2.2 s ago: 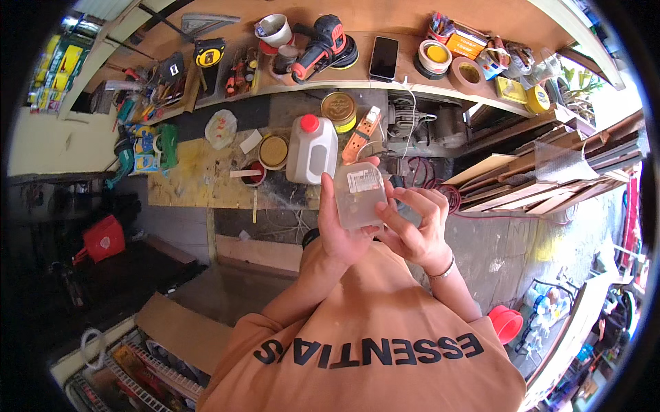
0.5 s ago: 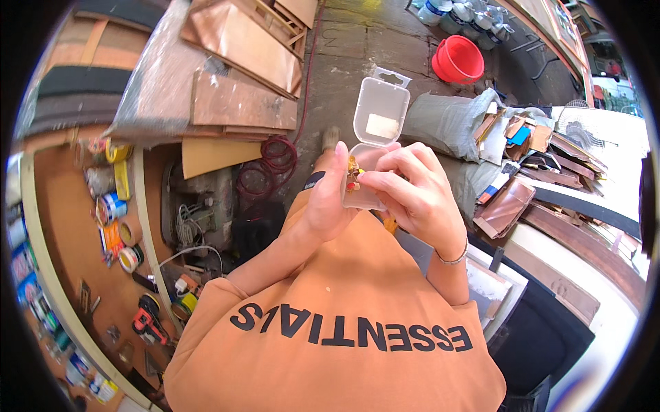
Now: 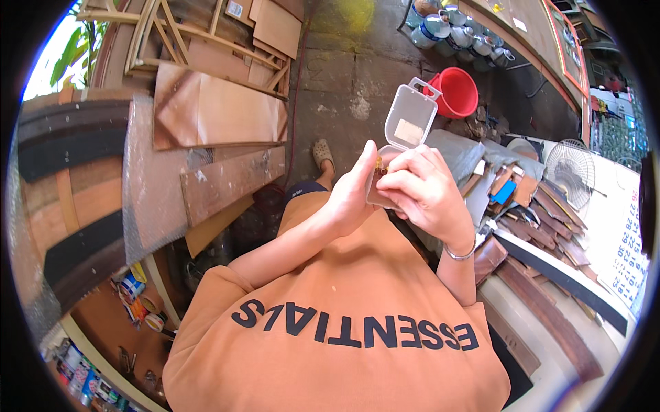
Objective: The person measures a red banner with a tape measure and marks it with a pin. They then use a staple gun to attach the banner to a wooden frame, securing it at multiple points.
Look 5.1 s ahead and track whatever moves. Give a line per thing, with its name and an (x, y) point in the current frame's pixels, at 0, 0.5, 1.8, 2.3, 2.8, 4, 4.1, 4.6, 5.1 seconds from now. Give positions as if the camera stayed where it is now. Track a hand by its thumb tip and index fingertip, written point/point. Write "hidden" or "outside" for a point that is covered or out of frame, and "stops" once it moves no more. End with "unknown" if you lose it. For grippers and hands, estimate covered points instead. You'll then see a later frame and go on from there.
small clear plastic pin box: (390, 173) outside hidden hidden hidden hidden hidden hidden hidden
left hand: (364, 140)/(412, 159) outside unknown
right hand: (387, 192)/(390, 188) outside unknown

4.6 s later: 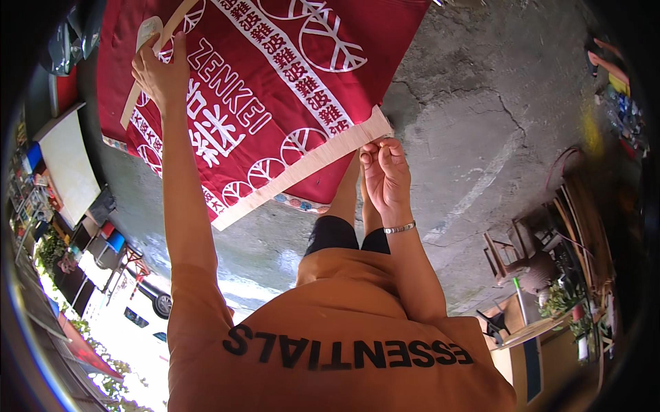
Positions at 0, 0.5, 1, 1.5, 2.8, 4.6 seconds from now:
small yellow-headed pin: (377, 145) (376, 143) (378, 141) (379, 147) (407, 145) hidden
left hand: (184, 33)/(158, 35) (224, 15)/outside (229, 14)/outside (235, 12)/outside (327, 112)/(322, 73) (226, 94)/(201, 83)
right hand: (387, 149)/(384, 142) (381, 149)/(379, 140) (383, 146)/(380, 138) (383, 153)/(379, 146) (414, 145)/(413, 142) unknown

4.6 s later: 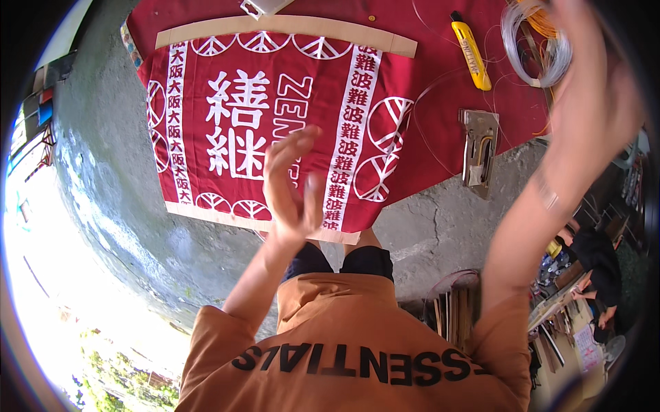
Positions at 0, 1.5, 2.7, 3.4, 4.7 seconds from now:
yellow and black tape measure: hidden (251, 137) (256, 232) (244, 221) (240, 218)
small yellow-headed pin: hidden hidden hidden (362, 248) (334, 231)
left hand: (315, 169)/(303, 140) (281, 132)/(230, 123) (279, 223)/(238, 217) (269, 214)/(229, 214) (269, 212)/(225, 210)

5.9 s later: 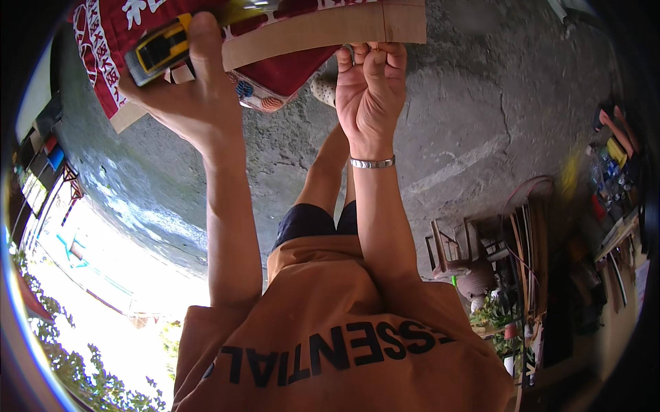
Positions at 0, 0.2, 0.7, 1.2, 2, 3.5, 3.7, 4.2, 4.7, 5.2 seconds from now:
red banner with white lettering: (139, 19) (139, 19) (139, 19) (139, 19) (139, 19) (139, 19) (139, 19) outside outside outside
thin wooden backing board: (284, 37) (284, 37) (284, 37) (284, 37) (284, 37) (284, 37) (284, 37) outside outside outside
yellow and black tape measure: (162, 49) (155, 11) outside stops
left hand: (210, 23)/(147, 47) outside/(144, 4) outside outside outside outside (305, 11)/outside (167, 106)/(177, 98) (147, 107)/(154, 102) (136, 105)/(147, 87)
right hand: (378, 56)/(383, 41) (376, 55)/(382, 41) (377, 54)/(383, 39) (379, 55)/(381, 41) (381, 52)/(386, 32) (446, 44)/(429, 25) (426, 33)/(419, 29) (386, 102)/(386, 96) (380, 16)/outside unknown

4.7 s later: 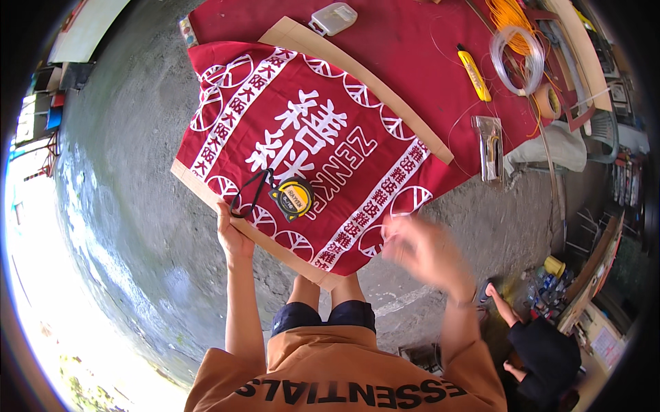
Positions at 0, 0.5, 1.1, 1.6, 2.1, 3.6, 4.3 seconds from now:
small clear plastic pin box: (333, 19) (350, 28) (423, 111) (432, 132) (467, 137) (461, 135) (466, 138)
left hand: (217, 203)/(224, 203) (212, 196)/(223, 188) (198, 165)/(202, 161) (409, 110)/(433, 111) (446, 112)/(459, 110) (434, 108)/(461, 114) (441, 111)/(468, 114)
right hand: (386, 254)/(390, 235) (365, 42)/(343, 11) (408, 130)/(438, 97) (438, 171)/(442, 116) (468, 162)/(469, 105) (472, 147)/(469, 136) (475, 141)/(473, 132)

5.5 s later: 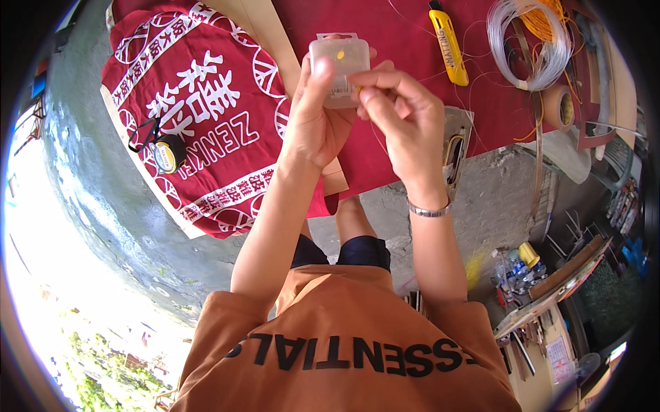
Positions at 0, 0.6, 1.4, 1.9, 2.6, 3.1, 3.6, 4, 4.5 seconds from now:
small clear plastic pin box: (339, 71) (316, 32) stops
yellow and black tape measure: (168, 153) (168, 153) (116, 172) (122, 162) (206, 172) (262, 179) (321, 96) (321, 101) (326, 104)
small yellow-headed pin: (357, 91) (388, 157) (355, 194) (343, 205) hidden hidden hidden hidden hidden
left hand: (309, 58)/(342, 41) (283, 104)/(257, 80) (103, 172)/(119, 156) (106, 166)/(119, 145) (200, 184)/(203, 137) (289, 198)/(256, 139) (330, 116)/(341, 77) stops
right hand: (366, 92)/(356, 80) (389, 158)/(385, 153) (355, 194)/(356, 190) (343, 203)/(344, 199) (284, 192)/(291, 181) (294, 227)/(303, 218) (336, 206)/(335, 202) (275, 216)/(280, 209) (275, 194)/(279, 187)

